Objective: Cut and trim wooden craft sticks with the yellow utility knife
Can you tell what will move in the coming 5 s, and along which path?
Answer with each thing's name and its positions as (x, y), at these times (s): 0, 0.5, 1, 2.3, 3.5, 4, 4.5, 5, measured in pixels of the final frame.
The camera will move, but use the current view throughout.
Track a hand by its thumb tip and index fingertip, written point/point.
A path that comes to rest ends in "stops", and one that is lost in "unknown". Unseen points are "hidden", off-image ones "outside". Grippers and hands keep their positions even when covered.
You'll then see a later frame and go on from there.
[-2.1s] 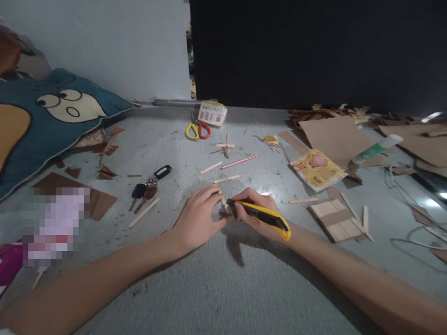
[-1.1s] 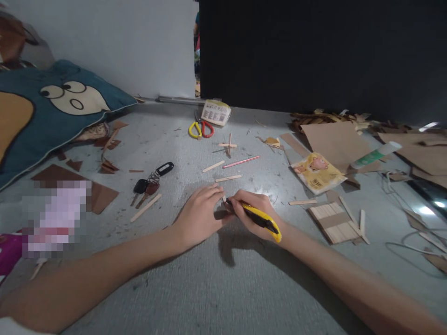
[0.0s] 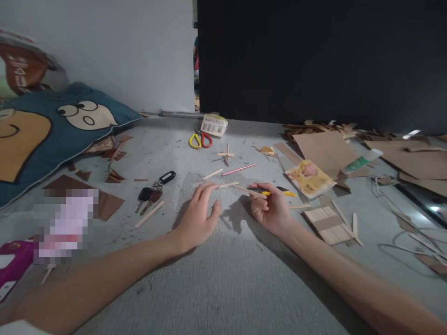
yellow utility knife: (274, 192) (276, 194) (277, 198) (275, 212) (258, 206) (253, 195) (243, 212) (242, 210)
wooden craft stick: (250, 192) (254, 195) (236, 204) (226, 216) (225, 201) (221, 198) stops
left hand: (217, 200)/(221, 187) (216, 200)/(222, 195) (222, 200)/(226, 199) (221, 202)/(223, 195) (214, 203)/(213, 207) (206, 202)/(210, 207) (208, 205)/(213, 212) (213, 204)/(213, 210)
right hand: (255, 184)/(253, 189) (261, 185)/(258, 190) (256, 187)/(250, 197) (250, 199)/(245, 204) (237, 200)/(242, 191) (252, 191)/(246, 176) (245, 217)/(233, 207) (241, 213)/(234, 203)

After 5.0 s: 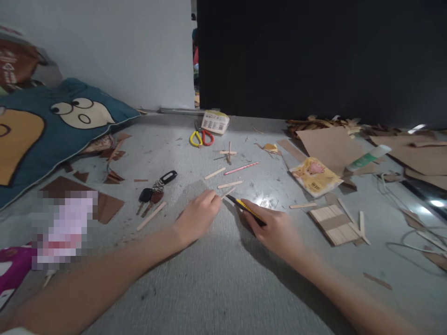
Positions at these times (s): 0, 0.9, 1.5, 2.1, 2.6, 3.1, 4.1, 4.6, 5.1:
yellow utility knife: (247, 209) (248, 207) (262, 192) (260, 198) (265, 198) (255, 206) (246, 212) stops
wooden craft stick: (223, 195) (222, 196) (217, 199) (216, 195) (215, 192) (222, 194) (225, 195) stops
wooden craft stick: (230, 184) (230, 184) (230, 184) (213, 180) stops
left hand: (215, 203)/(216, 210) (217, 202)/(218, 207) (214, 201)/(220, 204) (214, 193)/(220, 191) (212, 190)/(209, 195) (214, 195)/(218, 202) (224, 200)/(219, 206) stops
right hand: (245, 213)/(238, 203) (248, 210)/(241, 200) (260, 207)/(249, 196) (256, 206)/(247, 197) (258, 210)/(254, 190) (252, 214)/(248, 194) (248, 218)/(238, 199) stops

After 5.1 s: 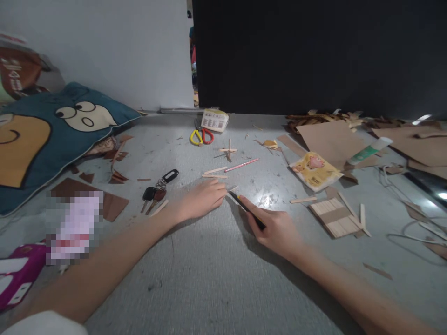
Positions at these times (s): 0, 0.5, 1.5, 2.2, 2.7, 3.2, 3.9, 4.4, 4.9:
left hand: (224, 197)/(219, 203) (224, 198)/(220, 204) (215, 196)/(218, 200) (226, 195)/(219, 197) (222, 195)/(217, 203) stops

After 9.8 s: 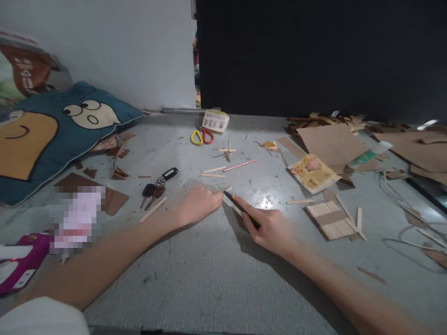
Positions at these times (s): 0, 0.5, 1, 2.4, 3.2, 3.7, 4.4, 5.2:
yellow utility knife: (242, 209) (244, 210) (240, 210) (241, 211) (241, 210) (249, 200) (244, 207) (267, 186)
wooden craft stick: (221, 193) (222, 194) (222, 193) (222, 193) (222, 193) (222, 193) (231, 214) (237, 201)
left hand: (217, 198)/(214, 202) (218, 198)/(214, 202) (216, 198)/(214, 202) (217, 198)/(212, 202) (217, 200)/(213, 202) (218, 200)/(215, 203) (228, 217)/(215, 226) (227, 205)/(216, 216)
right hand: (245, 214)/(234, 197) (246, 215)/(235, 198) (244, 214)/(232, 197) (244, 216)/(234, 198) (240, 211)/(228, 198) (246, 204)/(242, 190) (232, 218)/(232, 219) (255, 192)/(261, 194)

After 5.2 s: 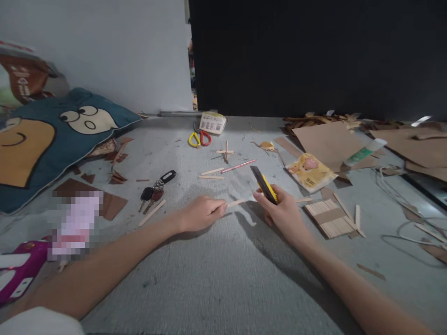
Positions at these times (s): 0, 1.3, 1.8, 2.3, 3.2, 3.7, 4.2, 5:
yellow utility knife: (265, 186) (251, 199) (244, 209) (242, 212) (238, 215) (242, 215) (240, 211) (237, 211)
wooden craft stick: (236, 202) (221, 193) stops
left hand: (226, 207)/(216, 219) (217, 193)/(211, 205) (220, 196)/(212, 207) (220, 198)/(213, 207) (219, 201)/(212, 209) (218, 197)/(212, 207) (217, 198)/(211, 208) (214, 198)/(213, 204)
right hand: (253, 192)/(260, 195) (255, 208)/(246, 197) (251, 218)/(238, 199) (248, 220)/(234, 199) (243, 223)/(231, 202) (246, 223)/(233, 203) (246, 218)/(234, 199) (241, 218)/(232, 200)

